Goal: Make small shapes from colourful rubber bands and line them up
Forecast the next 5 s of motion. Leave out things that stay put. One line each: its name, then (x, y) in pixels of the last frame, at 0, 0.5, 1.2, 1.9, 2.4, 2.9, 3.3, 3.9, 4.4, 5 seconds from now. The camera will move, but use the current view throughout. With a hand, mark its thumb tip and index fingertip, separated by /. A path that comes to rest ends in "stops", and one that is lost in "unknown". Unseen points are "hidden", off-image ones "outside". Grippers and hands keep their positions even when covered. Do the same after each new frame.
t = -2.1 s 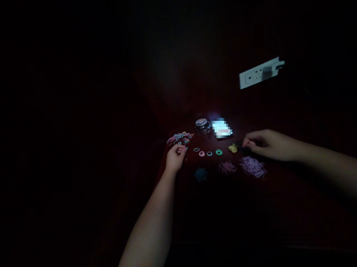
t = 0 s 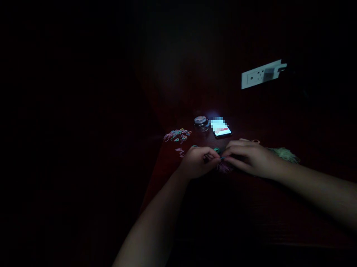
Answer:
blue rubber band: (222, 158) (213, 158) (205, 158) (204, 170) hidden hidden hidden hidden hidden hidden
left hand: (220, 161)/(219, 160) (203, 152)/(202, 150) (205, 159)/(202, 157) (199, 160)/(197, 160) (175, 142)/(180, 144) (174, 152)/(175, 147) (176, 151)/(177, 150) (178, 148)/(179, 149) (179, 150)/(184, 145) (179, 151)/(181, 151)
right hand: (226, 159)/(222, 160) (219, 158)/(217, 159) (208, 159)/(206, 157) (209, 168)/(205, 164) (215, 156)/(210, 155) (212, 169)/(206, 171) (207, 183)/(197, 186) (206, 180)/(198, 185) (206, 176)/(196, 181) (207, 175)/(197, 179)

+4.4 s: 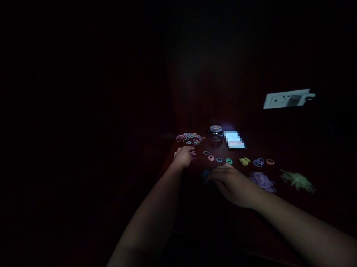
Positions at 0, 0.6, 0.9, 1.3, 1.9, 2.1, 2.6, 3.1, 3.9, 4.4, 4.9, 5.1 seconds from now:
purple rubber band: hidden (193, 154) (192, 154) (193, 155) (193, 148) (204, 148) (220, 161) (221, 160) (224, 162) stops
left hand: (190, 152)/(195, 149) (190, 153)/(192, 153) (189, 152)/(192, 152) (190, 154)/(192, 154) (191, 150)/(192, 150) (203, 148)/(202, 148) (220, 159)/(219, 160) (224, 163)/(223, 163) stops
right hand: (216, 181)/(206, 184) (217, 180)/(207, 182) (219, 178)/(210, 182) (220, 177)/(212, 181) (222, 174)/(215, 177) (221, 170)/(216, 165) (224, 163)/(218, 154) (224, 163)/(221, 162) (226, 162)/(225, 161) (227, 160)/(224, 161) (229, 160)/(225, 160) (230, 159)/(227, 160)

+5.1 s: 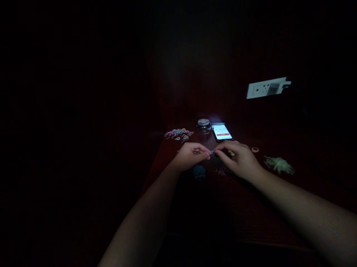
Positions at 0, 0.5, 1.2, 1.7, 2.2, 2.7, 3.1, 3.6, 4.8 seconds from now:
left hand: (211, 156)/(211, 154) (208, 150)/(205, 147) (214, 158)/(212, 154) (214, 157)/(214, 153) (212, 153)/(211, 151) stops
right hand: (217, 151)/(214, 153) (216, 152)/(214, 153) (214, 154)/(211, 155) (214, 153)/(212, 153) (214, 153)/(213, 154) (214, 153)/(213, 154) (215, 149)/(215, 154) (215, 149)/(214, 145) (217, 149)/(215, 148)

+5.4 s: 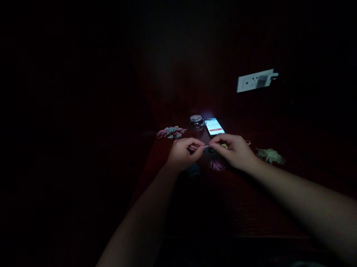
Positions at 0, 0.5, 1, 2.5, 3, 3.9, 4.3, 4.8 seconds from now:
left hand: (204, 148)/(205, 147) (204, 151)/(205, 143) (203, 146)/(204, 145) (168, 148)/(172, 142) (172, 151)/(173, 151) (178, 155)/(177, 152) (176, 152)/(177, 153) (178, 148)/(178, 149)
right hand: (210, 145)/(209, 147) (211, 144)/(209, 147) (210, 144)/(209, 147) (247, 133)/(239, 137) (247, 134)/(241, 138) (248, 133)/(244, 137) stops

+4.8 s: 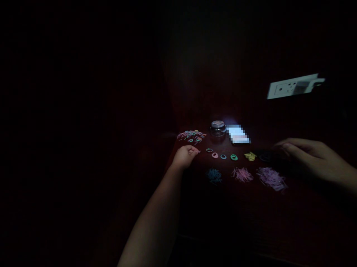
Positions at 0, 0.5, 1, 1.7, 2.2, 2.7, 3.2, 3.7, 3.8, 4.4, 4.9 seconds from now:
pink rubber band: (199, 151) (202, 151) (224, 158) (235, 163) (235, 162) (240, 166) (242, 173) hidden hidden hidden hidden
left hand: (197, 153)/(198, 153) (200, 151)/(199, 150) (224, 158)/(217, 157) (234, 164)/(230, 162) (233, 165)/(235, 161) (230, 165)/(231, 161) (227, 162)/(228, 160) (194, 154)/(192, 149) (194, 155)/(193, 149) (200, 151)/(197, 145) (196, 142)/(196, 142)
right hand: (281, 146)/(274, 150) (268, 155)/(265, 157) (244, 166)/(235, 153) (238, 162)/(235, 164) (239, 161)/(236, 162) (244, 165)/(241, 168) (244, 172)/(241, 173) (247, 164)/(242, 165) (246, 165)/(241, 166) (243, 167)/(237, 168) (243, 162)/(241, 166)

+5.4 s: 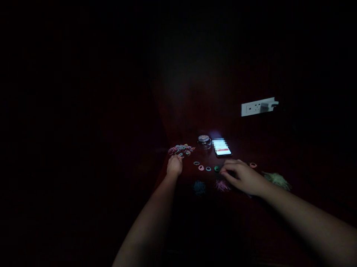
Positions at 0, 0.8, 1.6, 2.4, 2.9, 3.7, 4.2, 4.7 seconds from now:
purple rubber band: (181, 158) (215, 168) (218, 172) (251, 181) (247, 182) hidden hidden hidden
left hand: (181, 158)/(182, 160) (213, 168)/(211, 166) (216, 173)/(213, 169) (210, 171)/(212, 169) (207, 170)/(208, 168) (187, 164)/(186, 160) (185, 165)/(182, 160) (188, 163)/(182, 158)
right hand: (222, 173)/(222, 177) (219, 175)/(213, 167) (220, 173)/(220, 175) (252, 179)/(255, 182) (251, 184)/(248, 184) (249, 167)/(252, 170) (248, 165)/(251, 168) (245, 165)/(250, 169)

